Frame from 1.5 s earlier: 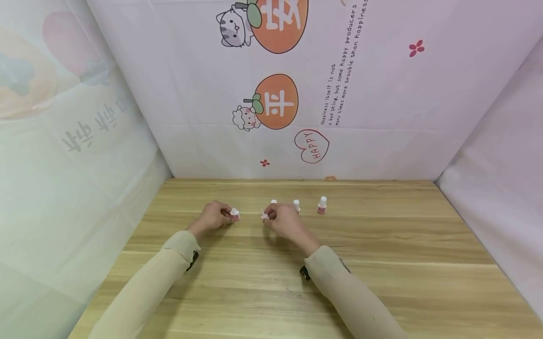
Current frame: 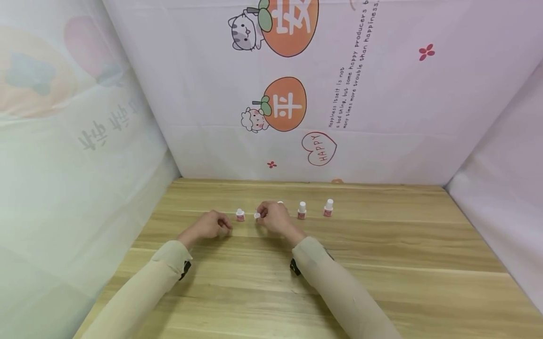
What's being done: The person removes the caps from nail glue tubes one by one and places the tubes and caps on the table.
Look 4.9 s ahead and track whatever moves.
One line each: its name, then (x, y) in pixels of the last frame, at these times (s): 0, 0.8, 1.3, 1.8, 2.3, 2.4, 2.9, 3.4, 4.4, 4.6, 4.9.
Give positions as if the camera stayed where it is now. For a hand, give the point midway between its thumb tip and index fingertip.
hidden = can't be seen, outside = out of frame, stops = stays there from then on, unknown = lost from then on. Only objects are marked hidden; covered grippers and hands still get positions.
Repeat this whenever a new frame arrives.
left hand: (234, 231) (237, 235) (238, 236) (239, 235) (241, 236) (242, 236) (245, 235) (249, 235) (257, 235) stops
right hand: (263, 218) (259, 217) (259, 218) (263, 218) (264, 220) (264, 220) (268, 223) (272, 225) (280, 221) stops

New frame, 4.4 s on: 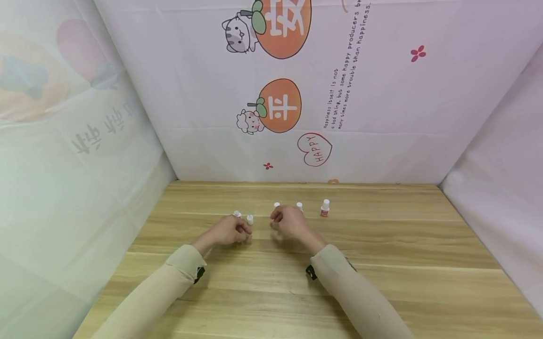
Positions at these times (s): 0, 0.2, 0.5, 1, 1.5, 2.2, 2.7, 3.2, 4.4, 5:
small white nail glue bottle with pink label: (277, 212) (277, 212) (277, 212) (277, 212) (277, 212) (277, 213) (277, 214) (277, 216) (279, 224) (277, 227)
small white glue cap: (277, 205) (277, 205) (277, 205) (277, 205) (277, 205) (277, 205) (277, 205) (277, 207) (279, 216) (277, 218)
left hand: (253, 236) (254, 236) (256, 237) (260, 238) (266, 239) (270, 240) (268, 240) (269, 238) (272, 236) (275, 235)
right hand: (277, 222) (278, 221) (280, 220) (284, 215) (286, 212) (283, 207) (281, 206) (281, 208) (283, 218) (282, 221)

